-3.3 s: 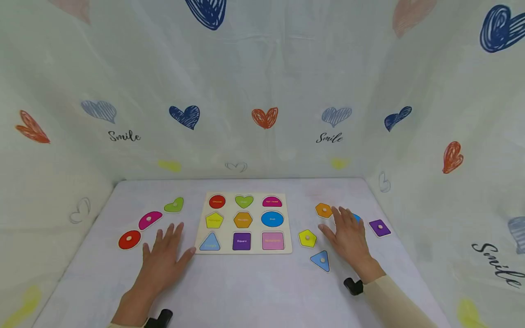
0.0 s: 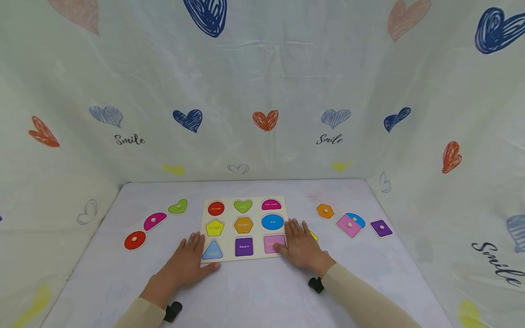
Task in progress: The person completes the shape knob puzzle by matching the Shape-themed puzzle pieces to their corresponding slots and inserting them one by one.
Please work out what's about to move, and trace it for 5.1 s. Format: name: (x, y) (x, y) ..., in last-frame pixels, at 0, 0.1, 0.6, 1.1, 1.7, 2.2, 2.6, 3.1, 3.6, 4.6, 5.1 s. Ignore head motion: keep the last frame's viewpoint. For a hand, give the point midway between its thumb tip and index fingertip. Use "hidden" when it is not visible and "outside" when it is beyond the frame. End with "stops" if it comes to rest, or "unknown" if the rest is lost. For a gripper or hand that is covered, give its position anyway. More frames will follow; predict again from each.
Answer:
wooden shape puzzle board: (244, 227) (242, 230) (242, 240) stops
red circle puzzle piece: (135, 241) (135, 241) (135, 241) (135, 241) (135, 241) (135, 241) (136, 239) (136, 238) (136, 239) (143, 231) (162, 218)
left hand: (207, 255) (207, 259) (203, 273) (202, 277) (202, 282) (200, 273) (154, 242) (127, 239) (123, 242) (131, 234) (151, 223)
right hand: (278, 237) (278, 239) (277, 252) (279, 257) (284, 260) unknown

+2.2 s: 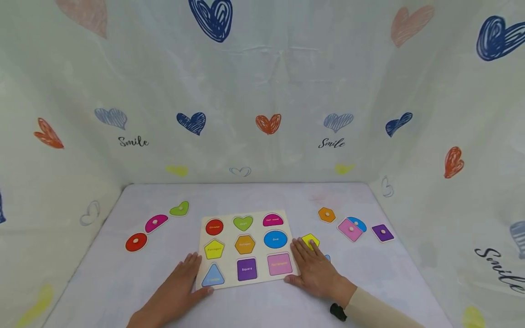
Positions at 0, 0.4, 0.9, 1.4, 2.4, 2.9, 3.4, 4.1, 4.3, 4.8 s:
red circle puzzle piece: (136, 242) (137, 241) (138, 239) (138, 241) (145, 232) (164, 220) (181, 216) (204, 214) (210, 217) (216, 224)
left hand: (201, 276) (155, 244) (128, 240) (124, 244) (132, 236) (153, 224) (172, 219) (195, 217) (202, 219) (209, 224)

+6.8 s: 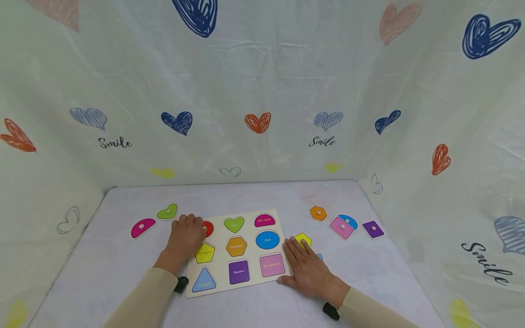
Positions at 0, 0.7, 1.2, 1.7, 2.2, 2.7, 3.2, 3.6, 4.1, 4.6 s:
green heart puzzle piece: (167, 212) (169, 212) (170, 211) (171, 211) (174, 211) (184, 205) (194, 203) (212, 206) (231, 217) (237, 223)
left hand: (198, 230) (180, 222) (159, 211) (160, 216) (163, 215) (172, 208) (182, 208) (201, 210) (221, 219) (228, 225)

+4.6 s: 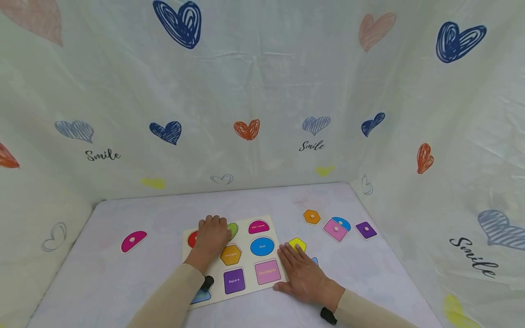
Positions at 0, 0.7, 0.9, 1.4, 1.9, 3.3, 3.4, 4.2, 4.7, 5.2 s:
left hand: (221, 233) (222, 234) (222, 234) (221, 234) (223, 236) (128, 236) (122, 239) (120, 245) stops

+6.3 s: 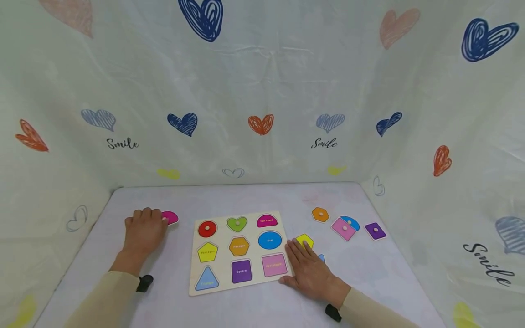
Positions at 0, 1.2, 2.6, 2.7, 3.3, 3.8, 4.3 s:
magenta semicircle puzzle piece: (168, 218) (241, 210) (268, 218) stops
left hand: (156, 224) (232, 213) (260, 218) stops

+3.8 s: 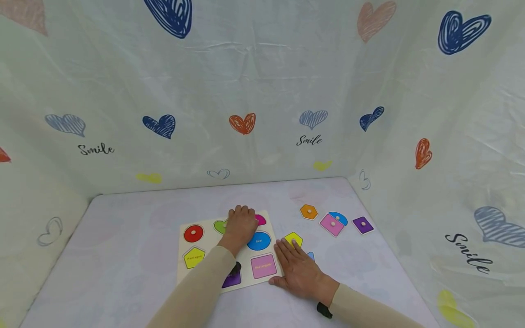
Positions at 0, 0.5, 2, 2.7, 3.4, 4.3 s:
left hand: (251, 221) (250, 221) (170, 284) (179, 291) unknown

